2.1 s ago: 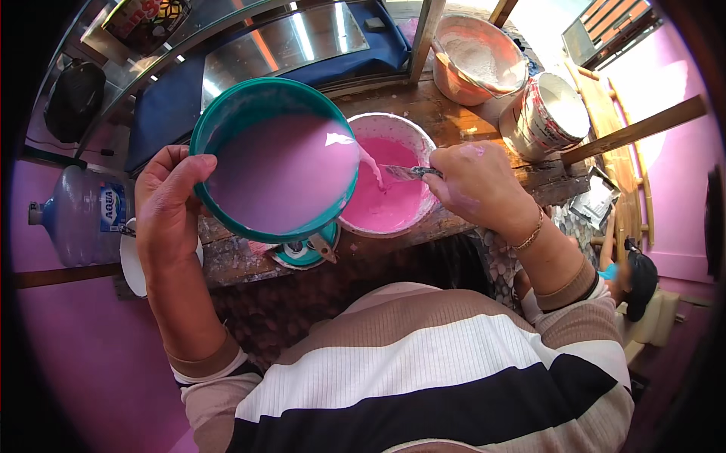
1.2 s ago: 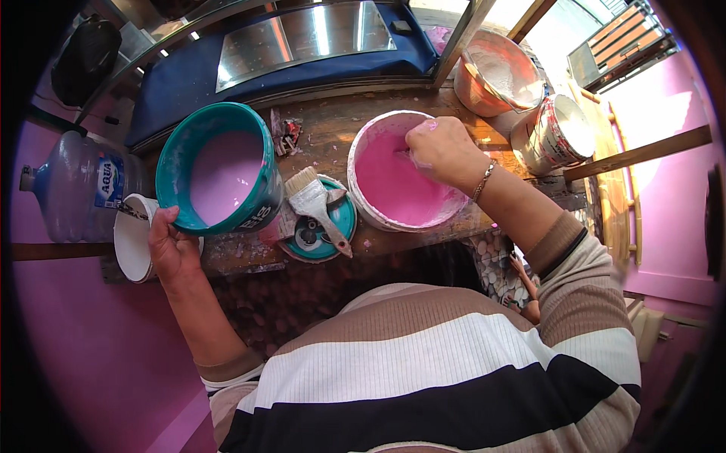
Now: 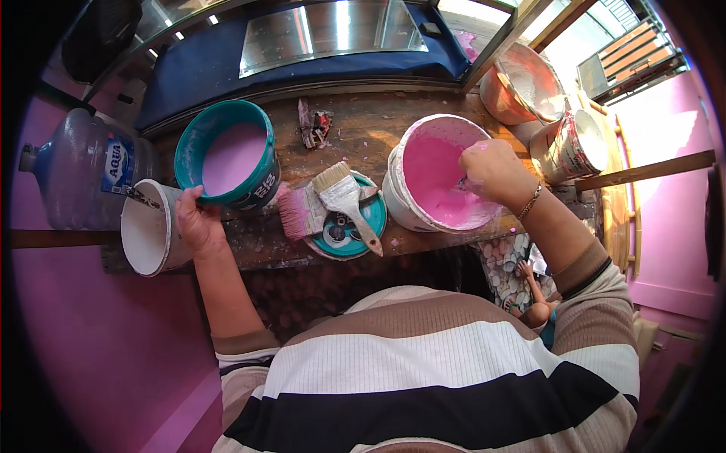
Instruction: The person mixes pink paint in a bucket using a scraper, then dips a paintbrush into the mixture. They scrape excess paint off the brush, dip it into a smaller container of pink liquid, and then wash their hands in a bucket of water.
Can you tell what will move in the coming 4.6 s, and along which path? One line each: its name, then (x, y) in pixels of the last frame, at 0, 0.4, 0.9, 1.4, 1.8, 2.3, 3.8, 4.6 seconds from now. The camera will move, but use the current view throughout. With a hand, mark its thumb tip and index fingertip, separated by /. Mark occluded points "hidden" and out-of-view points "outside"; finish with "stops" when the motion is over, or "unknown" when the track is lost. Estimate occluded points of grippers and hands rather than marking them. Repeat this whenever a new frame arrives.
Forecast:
dark-handled paint scraper: (463, 183) (422, 197) (428, 161) (453, 158) (453, 198) (426, 191) (457, 161) (470, 173)
left hand: (194, 186)/(191, 187) (202, 185)/(199, 187) (198, 183)/(198, 181) (193, 187)/(199, 189) (234, 220)/(229, 221) (263, 237)/(247, 230) (264, 249)/(255, 242) (261, 255)/(251, 248)
right hand: (469, 174)/(474, 174) (431, 190)/(434, 188) (435, 165)/(442, 164) (458, 159)/(465, 154) (457, 191)/(461, 188) (438, 184)/(437, 182) (474, 162)/(478, 160) (482, 168)/(482, 163)

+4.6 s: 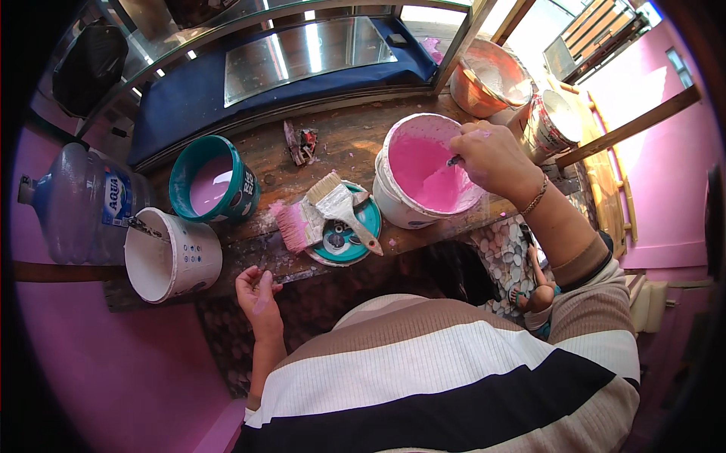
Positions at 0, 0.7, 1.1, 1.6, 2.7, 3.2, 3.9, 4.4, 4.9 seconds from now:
dark-handled paint scraper: (450, 163) (439, 141) (433, 136) (408, 162) (423, 187) (410, 189) (410, 155) (424, 195) (439, 163)
left hand: (266, 272)/(255, 267) (291, 279)/(282, 274) (302, 290)/(293, 287) (314, 298)/(306, 295) (315, 305)/(308, 304) (317, 302)/(310, 300) (314, 308)/(307, 306) stops
right hand: (461, 156)/(460, 152) (455, 144)/(454, 143) (450, 135)/(447, 134) (423, 156)/(420, 157) (430, 177)/(430, 175) (419, 181)/(418, 176) (421, 148)/(420, 148) (435, 189)/(437, 182) (445, 162)/(445, 157)

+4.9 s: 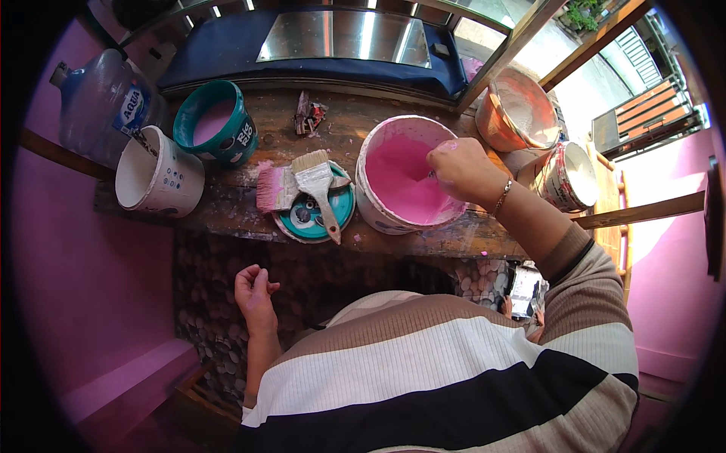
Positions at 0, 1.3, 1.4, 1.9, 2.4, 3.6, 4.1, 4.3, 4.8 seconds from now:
dark-handled paint scraper: (431, 174) (401, 161) (407, 153) (396, 181) (423, 203) (430, 183) (412, 155) (424, 187) (423, 160)
left hand: (262, 270)/(257, 266) (273, 262)/(269, 258) (274, 262)/(270, 259) (274, 265)/(270, 262) (272, 270)/(268, 266) (275, 268)/(271, 265) (276, 267)/(272, 264) (271, 273)/(267, 270) (273, 274)/(269, 271)
right hand: (436, 175)/(440, 170) (411, 162)/(414, 157) (416, 154)/(417, 151) (409, 180)/(414, 172) (431, 190)/(435, 185) (432, 180)/(436, 177) (421, 157)/(422, 153) (429, 183)/(435, 180) (428, 158)/(431, 156)

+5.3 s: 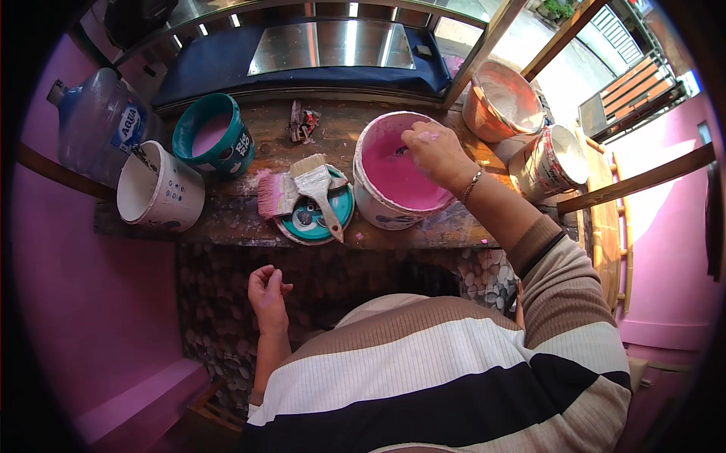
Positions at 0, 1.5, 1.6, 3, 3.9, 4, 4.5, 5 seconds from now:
dark-handled paint scraper: (400, 152) (434, 180) (434, 184) (423, 194) (423, 172) (423, 170) (422, 158) (406, 161)
white paintbrush with tan bristles: (314, 190) (314, 190) (314, 190) (316, 184) (241, 164) (243, 170) (298, 211) (277, 200)
left hand: (275, 271)/(271, 268) (242, 247)/(239, 242) (242, 248)/(239, 243) (325, 220)/(341, 209) (230, 170)/(227, 160) (233, 176)/(230, 165) (295, 231)/(300, 216) (279, 215)/(278, 202)
right hand: (410, 149)/(414, 146) (441, 166)/(445, 164) (441, 171)/(445, 169) (434, 182)/(437, 182) (428, 157)/(432, 156) (432, 165)/(436, 166) (428, 158)/(434, 157) (415, 164)/(425, 161)

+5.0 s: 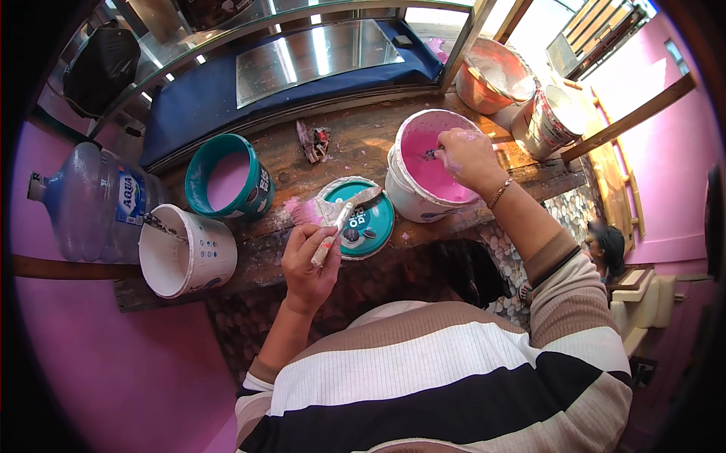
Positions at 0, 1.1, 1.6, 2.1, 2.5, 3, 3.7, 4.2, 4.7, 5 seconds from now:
dark-handled paint scraper: (431, 155) (499, 168) (466, 172) (465, 184) (414, 154) stops
white paintbrush with tan bristles: (335, 229) (336, 232) (333, 233) (253, 236) (241, 244) (237, 235) (291, 215) (246, 247) (336, 236) (335, 226)
wide paintbrush with pink bristles: (324, 212) (324, 212) (324, 212) (324, 212) (324, 212) (324, 212) (324, 227) (326, 202) (320, 149) (322, 163)
left hand: (336, 242)/(334, 230) (333, 246)/(331, 235) (331, 246)/(329, 235) (239, 251)/(234, 239) (222, 263)/(217, 251) (233, 261)/(225, 249) (283, 265)/(294, 252) (254, 302)/(262, 281) (328, 268)/(335, 265) (341, 247)/(328, 244)
right hand: (441, 156)/(449, 151) (526, 199)/(531, 190) (498, 191)/(502, 182) (476, 183)/(480, 168) (479, 158)/(497, 137) (286, 238)/(287, 245) (332, 213)/(320, 199) (355, 219)/(359, 205) (354, 197)/(355, 178) (358, 209)/(356, 191)

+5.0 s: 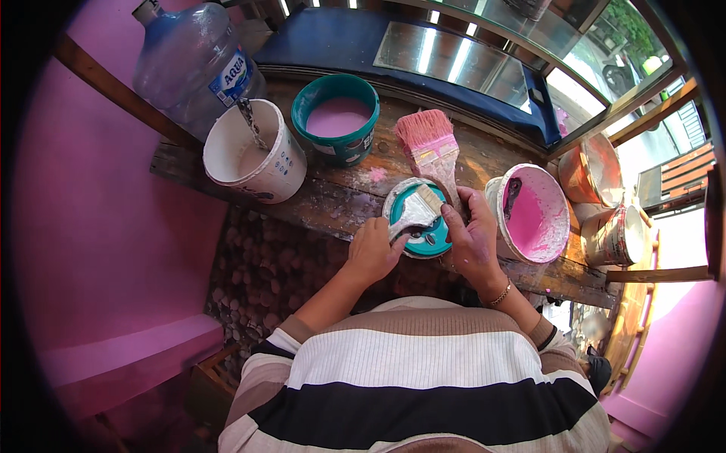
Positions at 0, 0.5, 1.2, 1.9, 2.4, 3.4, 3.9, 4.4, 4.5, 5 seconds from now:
white paintbrush with tan bristles: (414, 213) (308, 166) stops
wide paintbrush with pink bristles: (433, 154) (335, 138) (174, 174) (184, 166) (225, 160) (234, 159) (232, 152) (240, 146) (240, 146) (236, 141)
worn metal putty knife: (252, 123) (252, 123) (250, 105) (251, 148) (259, 141) (233, 165) (250, 163) (267, 124) (268, 112) (245, 137)
left hand: (400, 235)/(389, 226) (368, 176)/(382, 172) (167, 219)/(184, 213) (172, 204)/(189, 201) (217, 188)/(226, 182) (225, 182)/(233, 175) (225, 180)/(234, 169) (217, 172)/(237, 176) (216, 171)/(234, 177) (214, 163)/(233, 165)
right hand: (445, 211)/(450, 195) (373, 203)/(370, 168) (247, 142)/(249, 139) (288, 145)/(287, 140) (290, 184)/(268, 146) (274, 206)/(254, 169) (289, 202)/(270, 168) (295, 151)/(292, 124) (292, 145)/(283, 115) (281, 164)/(263, 137)

